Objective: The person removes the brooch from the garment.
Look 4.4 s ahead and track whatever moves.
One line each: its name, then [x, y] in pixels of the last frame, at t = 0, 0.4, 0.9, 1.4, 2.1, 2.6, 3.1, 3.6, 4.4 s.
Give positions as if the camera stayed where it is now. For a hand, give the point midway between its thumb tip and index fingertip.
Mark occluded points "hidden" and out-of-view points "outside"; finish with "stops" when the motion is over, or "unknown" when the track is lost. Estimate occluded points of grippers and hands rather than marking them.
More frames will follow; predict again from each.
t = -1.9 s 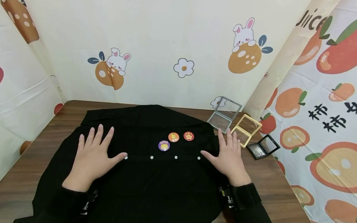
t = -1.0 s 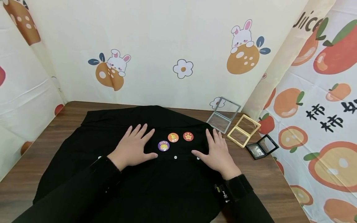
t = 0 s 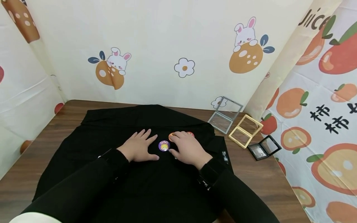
round purple brooch: [164, 146] [164, 146] [163, 146] [163, 145] [163, 142] [163, 138] stops
right hand: [168, 145] [165, 145] [165, 147] [165, 149] [164, 144] [163, 139] [164, 135] [165, 143] [164, 151]

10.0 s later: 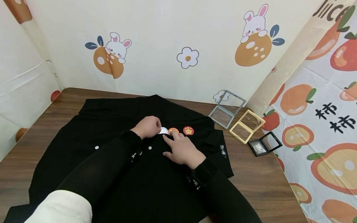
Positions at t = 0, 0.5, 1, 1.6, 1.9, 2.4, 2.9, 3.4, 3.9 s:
round purple brooch: [163, 131] [162, 130] [159, 130] [156, 131] [155, 130] [159, 125] [163, 123] [166, 124] [166, 125]
left hand: [159, 130] [158, 129] [155, 129] [152, 129] [151, 127] [154, 123] [157, 123] [159, 125] [159, 128]
right hand: [162, 145] [162, 145] [162, 145] [162, 146] [162, 146] [164, 138] [168, 125] stops

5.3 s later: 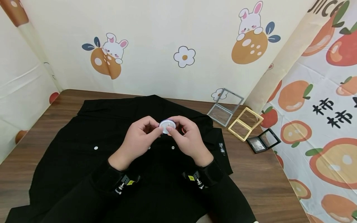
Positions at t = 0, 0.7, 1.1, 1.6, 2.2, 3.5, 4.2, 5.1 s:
round purple brooch: [167, 126] [166, 127] [166, 126] [165, 126] [169, 129] [174, 132] [188, 123] [220, 110]
left hand: [161, 130] [160, 130] [160, 129] [160, 128] [163, 130] [159, 128] [154, 142] [154, 143]
right hand: [167, 126] [166, 126] [166, 126] [166, 126] [170, 126] [170, 132] [189, 125] [225, 114]

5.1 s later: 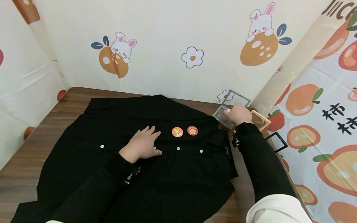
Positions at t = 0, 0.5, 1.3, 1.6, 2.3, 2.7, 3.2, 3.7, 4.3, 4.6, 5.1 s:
round orange brooch: [177, 132] [177, 132] [177, 132] [177, 132] [177, 132] [177, 132] [178, 132] [178, 131] [178, 130] [178, 128] [178, 124]
right hand: [231, 115] [227, 117] [226, 118] [218, 121] [187, 130] [181, 135] [179, 134] [179, 133] [179, 132] [179, 129] [178, 124]

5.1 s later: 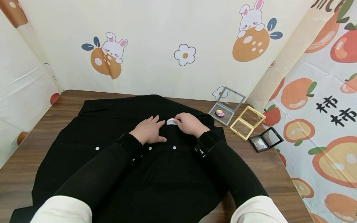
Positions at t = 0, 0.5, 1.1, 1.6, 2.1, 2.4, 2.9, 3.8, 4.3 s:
right hand: [173, 122] [173, 120] [174, 121] [175, 121] [173, 130] stops

